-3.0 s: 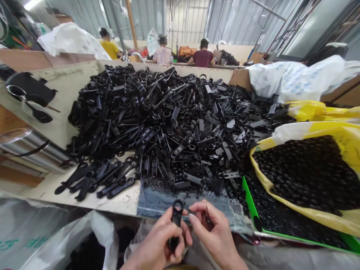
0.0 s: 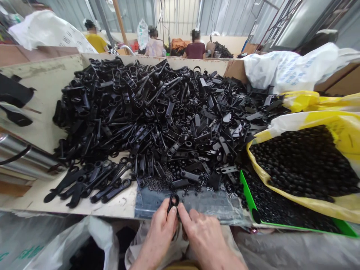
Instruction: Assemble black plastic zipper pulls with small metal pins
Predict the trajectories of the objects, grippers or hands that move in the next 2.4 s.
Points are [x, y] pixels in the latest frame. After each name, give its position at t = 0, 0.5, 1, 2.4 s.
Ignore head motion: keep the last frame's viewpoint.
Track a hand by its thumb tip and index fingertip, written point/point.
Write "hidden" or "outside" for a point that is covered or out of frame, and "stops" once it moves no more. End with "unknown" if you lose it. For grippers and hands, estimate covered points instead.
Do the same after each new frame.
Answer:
right hand: [188, 217]/[177, 204] [207, 217]/[204, 208] [237, 167]/[233, 170] unknown

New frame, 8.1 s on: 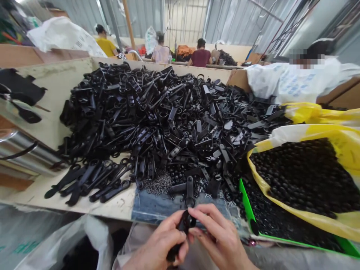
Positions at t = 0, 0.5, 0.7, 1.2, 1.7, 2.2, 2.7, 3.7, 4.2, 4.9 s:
black plastic zipper pull: [180, 234] [182, 228] [182, 230] [182, 236] [185, 240] [180, 232] [170, 230] [163, 226] [160, 200] [157, 208]
thin metal pick tool: hidden hidden hidden hidden hidden hidden hidden hidden [272, 212] [205, 201]
left hand: [188, 233]/[195, 217] [192, 230]/[193, 218] [192, 227]/[197, 225] [194, 234]/[196, 230] [193, 236]/[195, 235] [187, 230]/[194, 224] [180, 235]/[177, 216] [169, 225]/[164, 213] [159, 199]/[160, 195] [162, 204]/[161, 205]
right hand: [198, 226]/[189, 211] [196, 231]/[188, 214] [198, 234]/[189, 218] [198, 241]/[188, 226] [197, 246]/[190, 229] [188, 236]/[183, 213] [175, 215]/[167, 211] [180, 227]/[174, 212] [245, 202]/[243, 200] [197, 226]/[189, 228]

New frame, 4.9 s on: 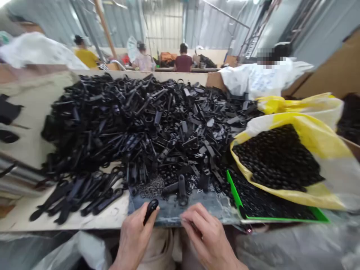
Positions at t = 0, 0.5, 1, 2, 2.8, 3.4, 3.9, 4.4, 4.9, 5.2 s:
black plastic zipper pull: [150, 211] [134, 215] [143, 217] [151, 212] [163, 221] [166, 223] [168, 217] [166, 215] stops
thin metal pick tool: [194, 196] [165, 197] [172, 203] [181, 202] [188, 208] hidden hidden hidden [170, 218] [170, 217]
left hand: [155, 206]/[154, 208] [147, 205]/[148, 215] [152, 206]/[157, 215] [165, 206]/[164, 215] [174, 213]/[174, 218] [172, 230]/[178, 219] [168, 224]/[169, 210] [165, 219]/[165, 206] [165, 217]/[166, 207] [165, 215]/[166, 207]
right hand: [188, 221]/[181, 224] [166, 196]/[168, 204] [164, 205]/[163, 212] [167, 208]/[167, 214] [178, 212]/[176, 213] [173, 217]/[170, 215] [176, 222]/[169, 221] [188, 225]/[173, 210] [185, 226]/[169, 217] [188, 225]/[171, 213]

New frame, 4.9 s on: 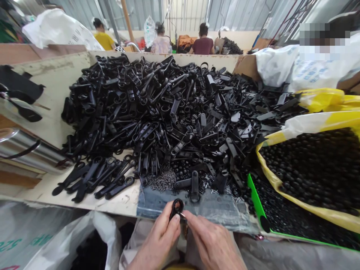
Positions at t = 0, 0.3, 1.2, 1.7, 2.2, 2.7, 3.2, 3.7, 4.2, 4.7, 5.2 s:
black plastic zipper pull: [176, 211] [176, 210] [175, 208] [174, 207] [178, 209] [141, 198] [172, 220] [172, 208] [169, 212] [179, 212] [182, 209]
thin metal pick tool: [182, 215] [181, 214] [180, 213] [179, 212] [186, 195] [192, 179] [198, 165] hidden hidden hidden hidden
flat black plastic cover strip: hidden hidden hidden hidden hidden hidden hidden [187, 215] [179, 213] [186, 217] hidden
left hand: [176, 213]/[177, 202] [177, 211]/[176, 201] [177, 210]/[174, 201] [177, 208]/[174, 199] [180, 209]/[180, 200] [157, 193]/[154, 186] [176, 210]/[179, 194] [181, 199]/[178, 187] [181, 199]/[171, 189] [185, 202]/[182, 192] [189, 204]/[187, 194]
right hand: [197, 227]/[181, 214] [200, 226]/[183, 210] [200, 228]/[182, 210] [190, 222]/[179, 208] [188, 237]/[184, 230] [221, 262]/[203, 242] [204, 167]/[201, 170] [195, 216]/[192, 221] [184, 227]/[181, 211] [196, 228]/[188, 211] [193, 227]/[185, 209]

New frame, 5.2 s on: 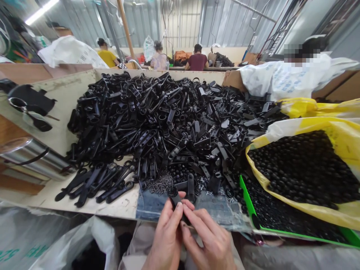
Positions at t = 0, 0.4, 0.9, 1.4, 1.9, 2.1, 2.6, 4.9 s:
black plastic zipper pull: [176, 203] [179, 205] [189, 229] [96, 185] [105, 178] [105, 178] [88, 179] [88, 179]
black plastic zipper pull: [191, 187] [191, 187] [191, 187] [191, 187] [191, 187] [191, 187] [176, 210] [164, 184]
thin metal pick tool: hidden hidden [188, 213] [187, 206] [187, 198] [189, 193] hidden [177, 135]
left hand: [184, 201]/[183, 194] [187, 208]/[188, 200] [192, 245]/[199, 224] [100, 188]/[103, 182] [111, 180]/[117, 173] [117, 182]/[116, 170] [182, 205]/[179, 191] [170, 182]/[166, 175]
right hand: [188, 224]/[180, 206] [193, 220]/[189, 203] [179, 236]/[175, 224] [188, 211]/[181, 203] [198, 193]/[182, 190] [199, 185]/[186, 184] [177, 226]/[176, 226] [182, 142]/[179, 143]

